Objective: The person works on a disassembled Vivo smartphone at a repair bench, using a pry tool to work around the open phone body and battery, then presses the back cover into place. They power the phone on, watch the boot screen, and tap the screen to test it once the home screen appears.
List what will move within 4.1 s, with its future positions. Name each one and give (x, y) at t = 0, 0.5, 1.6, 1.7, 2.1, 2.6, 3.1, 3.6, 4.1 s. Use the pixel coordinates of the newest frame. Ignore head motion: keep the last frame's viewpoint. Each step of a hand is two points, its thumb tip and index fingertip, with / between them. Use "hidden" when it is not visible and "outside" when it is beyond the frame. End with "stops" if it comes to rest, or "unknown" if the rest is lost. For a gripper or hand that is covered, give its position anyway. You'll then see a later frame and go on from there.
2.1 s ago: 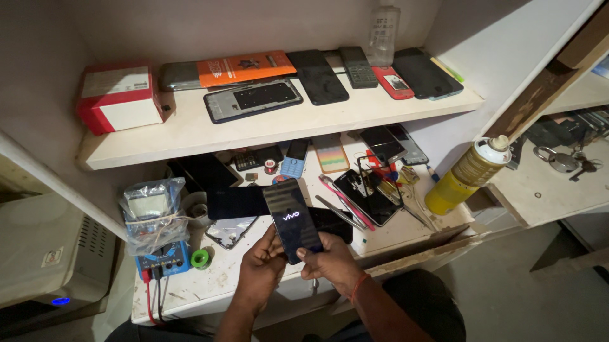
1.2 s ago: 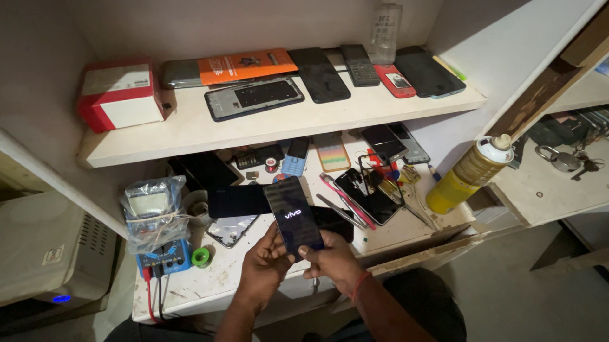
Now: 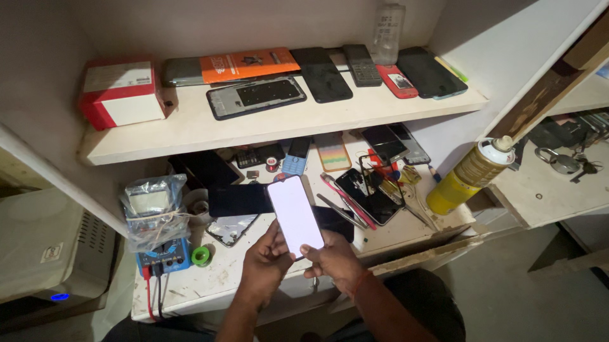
Vivo smartphone: (296, 218) (295, 218) (285, 219) (286, 221) (289, 222) (286, 223) (283, 223) stops
left hand: (296, 256)/(284, 216) (287, 245)/(284, 221) (260, 217)/(295, 213) (261, 218)/(295, 214) (265, 218)/(295, 215) (262, 218)/(295, 216) (260, 218)/(291, 215) stops
right hand: (302, 248)/(299, 243) (300, 249)/(297, 244) (296, 236)/(290, 238) (298, 230)/(290, 236) (293, 225)/(287, 236) (301, 238)/(292, 239) (313, 230)/(295, 236) (310, 239)/(313, 226) (305, 243)/(308, 220)

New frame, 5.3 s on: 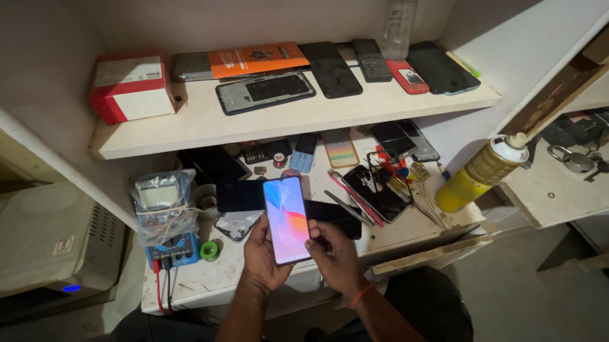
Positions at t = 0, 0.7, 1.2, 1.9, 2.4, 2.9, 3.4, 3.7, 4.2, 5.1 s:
right hand: (308, 242)/(308, 227) (307, 243)/(308, 229) (307, 244)/(308, 230) (300, 237)/(303, 239) (299, 244)/(302, 242) (299, 245)/(299, 242) (285, 243)/(295, 245) (284, 242)/(295, 246) (294, 246)/(301, 242) (299, 245)/(299, 240)

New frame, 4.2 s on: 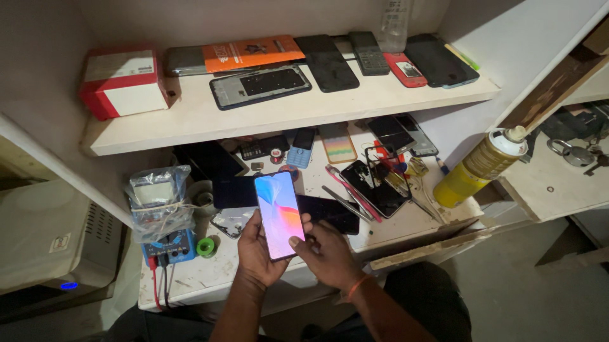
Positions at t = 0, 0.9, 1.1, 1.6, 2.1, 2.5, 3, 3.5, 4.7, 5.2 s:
right hand: (293, 242)/(299, 238) (297, 241)/(297, 236) (297, 242)/(297, 237) (299, 238)/(298, 236) (300, 238)/(299, 235) (300, 238)/(299, 236) (300, 239)/(301, 236) (300, 238)/(301, 236) (300, 239)/(302, 234) (299, 235)/(300, 224)

